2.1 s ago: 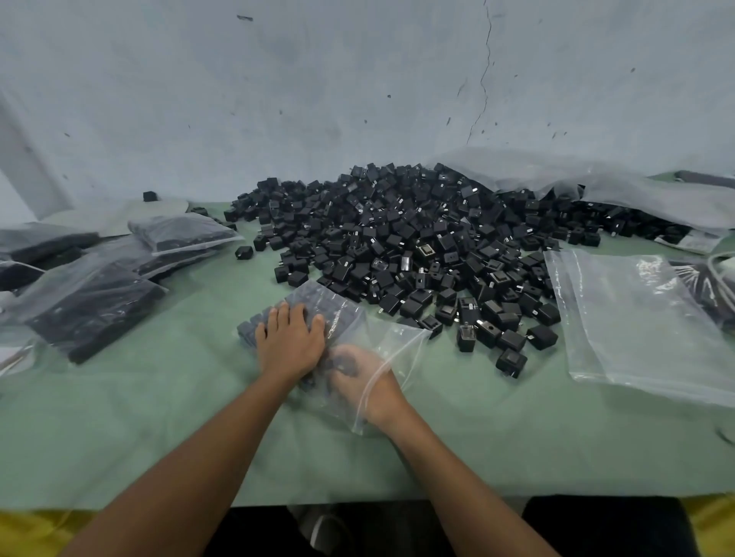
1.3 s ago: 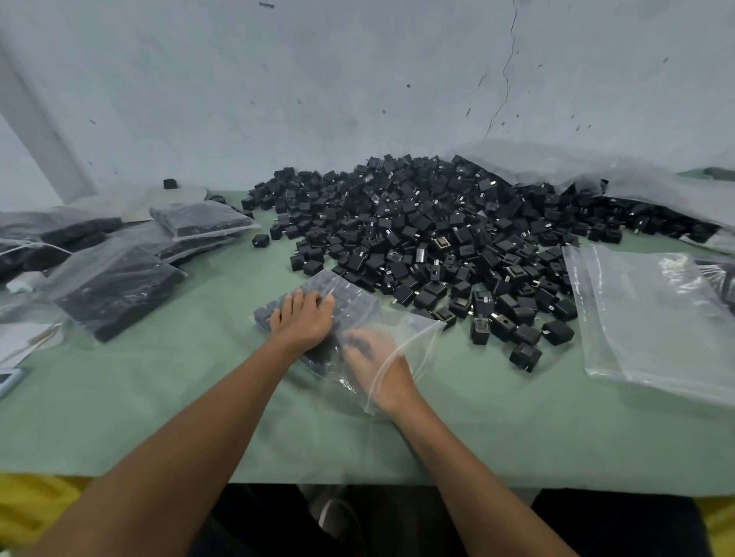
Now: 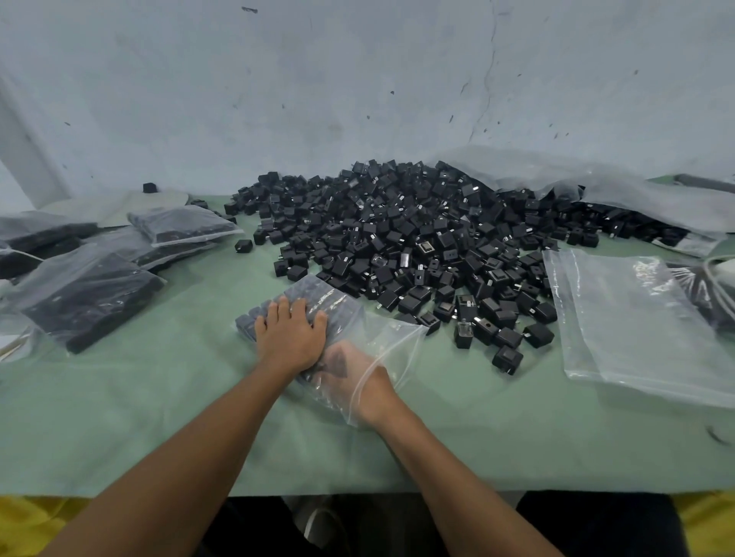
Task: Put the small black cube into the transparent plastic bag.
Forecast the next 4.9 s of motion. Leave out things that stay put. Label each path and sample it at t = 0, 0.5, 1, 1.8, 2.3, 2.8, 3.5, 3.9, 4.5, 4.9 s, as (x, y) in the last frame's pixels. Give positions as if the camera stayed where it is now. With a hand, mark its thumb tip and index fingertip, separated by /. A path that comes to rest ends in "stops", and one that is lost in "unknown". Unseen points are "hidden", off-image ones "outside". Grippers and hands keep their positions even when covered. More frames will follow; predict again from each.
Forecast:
small black cube adapter: (508, 359) (508, 359) (508, 358) (413, 353) (349, 349) hidden hidden hidden hidden hidden
small black cube adapter: (463, 335) (463, 335) (463, 335) (463, 335) (463, 335) (463, 335) (468, 335) (383, 373) (353, 349) (351, 350)
left hand: (319, 311)/(300, 299) (322, 309)/(300, 302) (322, 307)/(299, 299) (323, 306)/(298, 297) (322, 304)/(299, 298) (339, 310)/(299, 295) stops
right hand: (312, 374)/(314, 362) (344, 381)/(329, 378) (495, 354)/(500, 343) (343, 351)/(339, 347) (338, 359)/(317, 357) (349, 357)/(343, 350) (457, 339)/(460, 328) (372, 375)/(369, 375) (353, 348)/(341, 343) (327, 360)/(326, 340)

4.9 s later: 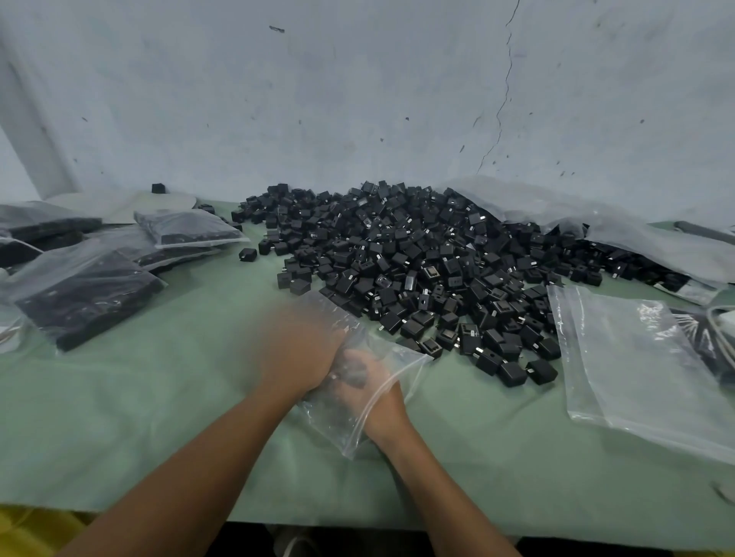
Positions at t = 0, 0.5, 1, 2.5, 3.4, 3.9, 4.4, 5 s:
small black cube adapter: (431, 348) (431, 348) (431, 348) (385, 387) (359, 354) (359, 358) stops
left hand: (338, 326)/(309, 305) (341, 325)/(324, 322) stops
right hand: (326, 380)/(327, 360) (323, 376)/(332, 359) (412, 401)/(398, 403) (351, 394)/(360, 385) (359, 349)/(352, 351) (358, 350)/(348, 356) (358, 356)/(347, 356) (358, 353)/(345, 350)

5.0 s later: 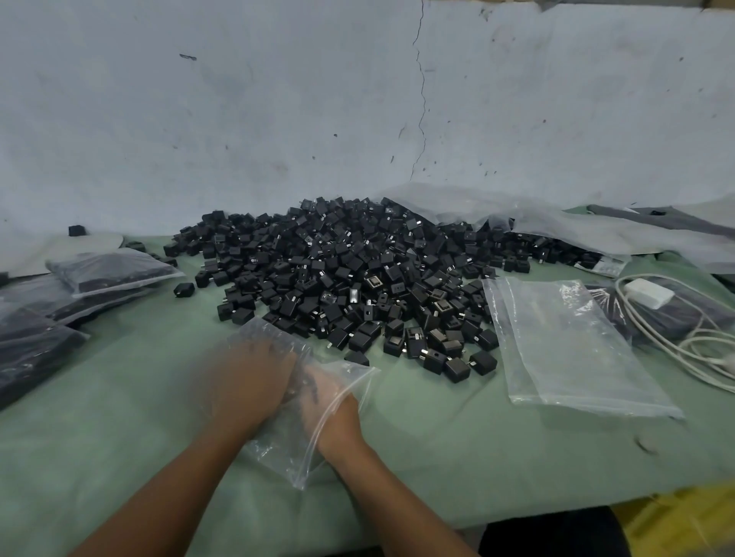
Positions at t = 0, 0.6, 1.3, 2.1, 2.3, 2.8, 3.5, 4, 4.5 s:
small black cube adapter: (434, 362) (434, 362) (431, 354) (328, 400) (329, 386) hidden hidden hidden hidden
left hand: (289, 352)/(271, 346) (296, 353)/(270, 341) (295, 353)/(271, 342) (295, 352)/(270, 340) (296, 353)/(271, 341) (296, 353)/(270, 340) (301, 347)/(280, 338) stops
right hand: (305, 376)/(293, 375) (304, 389)/(306, 366) (413, 374)/(408, 359) (319, 416)/(315, 401) (325, 382)/(317, 380) (324, 383)/(326, 375) (314, 391)/(308, 381) (386, 364)/(367, 361) (387, 376)/(372, 348)

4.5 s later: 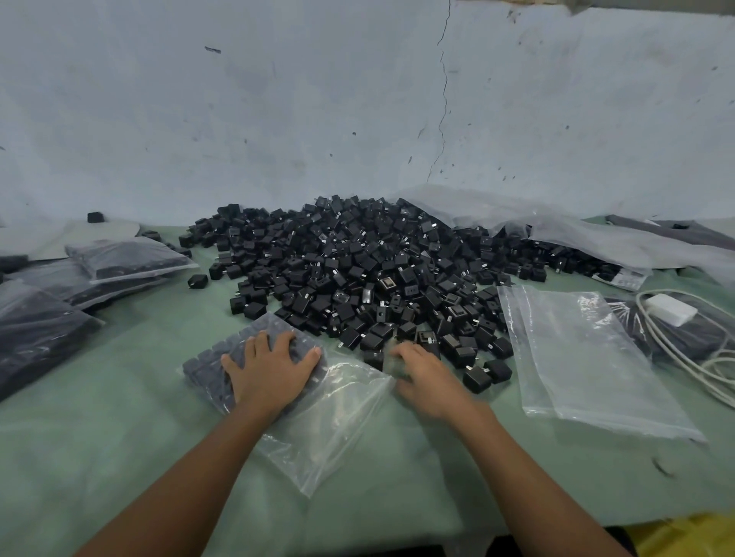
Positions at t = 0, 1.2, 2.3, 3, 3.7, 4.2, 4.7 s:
small black cube adapter: (374, 359) (351, 402) hidden hidden hidden hidden hidden
right hand: (399, 379)/(385, 350) (330, 408)/(329, 400) (364, 381)/(347, 380) (335, 388)/(329, 373) (320, 386)/(316, 363) (326, 402)/(323, 407) (322, 403)/(322, 397)

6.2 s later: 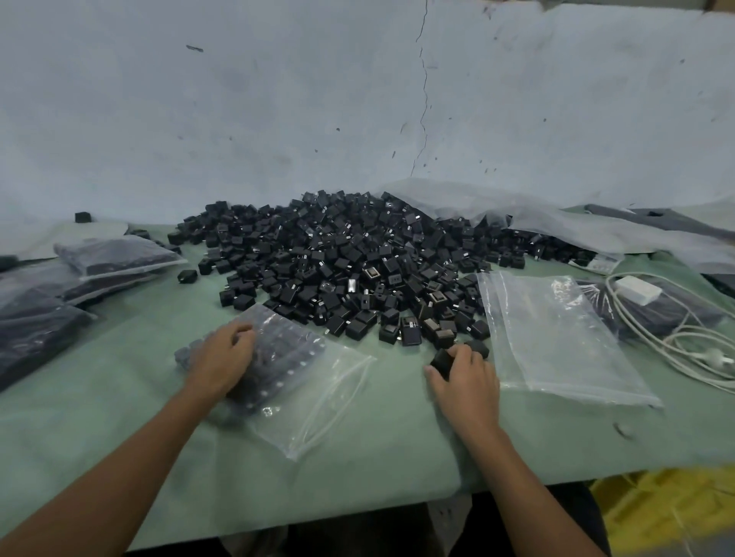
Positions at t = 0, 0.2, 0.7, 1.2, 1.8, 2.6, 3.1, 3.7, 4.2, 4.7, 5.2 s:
small black cube adapter: (443, 363) (433, 363) (385, 389) (310, 396) (281, 405) (287, 406) hidden hidden hidden hidden hidden
small black cube adapter: (410, 332) (410, 332) (410, 332) (410, 332) (410, 332) (410, 332) (410, 332) (410, 332) (410, 332) (414, 331) (382, 385)
left hand: (249, 333)/(259, 334) (236, 350)/(240, 336) (237, 344)/(242, 338) (238, 342)/(241, 335) (237, 343)/(242, 335) (236, 345)/(240, 334) (236, 347)/(235, 340) (257, 394)/(245, 359) (256, 391)/(244, 354) (255, 391)/(234, 353) (256, 390)/(234, 354)
right hand: (431, 367)/(451, 357) (432, 364)/(437, 349) (371, 400)/(375, 379) (305, 396)/(298, 373) (279, 417)/(275, 400) (276, 418)/(286, 404) (268, 419)/(282, 406) (271, 416)/(284, 398) (281, 420)/(278, 422) (400, 346)/(404, 324) (389, 380)/(373, 371)

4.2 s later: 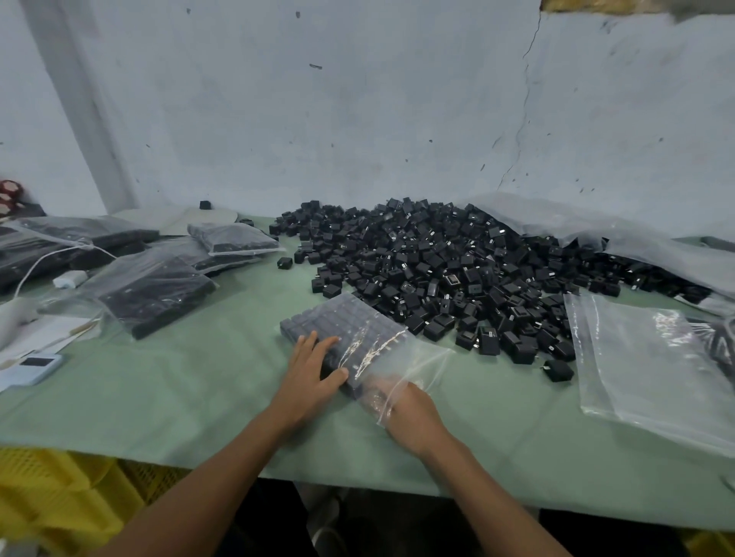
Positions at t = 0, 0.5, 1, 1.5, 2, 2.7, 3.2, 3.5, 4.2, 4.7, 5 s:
small black cube adapter: (488, 341) (493, 341) (461, 384) (384, 374) hidden hidden hidden hidden hidden hidden hidden
small black cube adapter: hidden hidden hidden hidden hidden hidden hidden hidden hidden (464, 366) (407, 398)
left hand: (343, 369)/(335, 335) (342, 369)/(327, 333) (343, 368)/(326, 333) (342, 368)/(328, 335) (343, 370)/(331, 338) (343, 372)/(346, 349) (344, 377)/(358, 373) stops
right hand: (365, 397)/(361, 399) (477, 353)/(483, 332) (467, 381)/(453, 370) (372, 391)/(367, 376) (373, 396)/(368, 387) (375, 387)/(367, 389) (378, 396)/(370, 399) (381, 403)/(368, 401) (465, 347)/(465, 340) (458, 387)/(458, 357) (404, 403)/(404, 385)

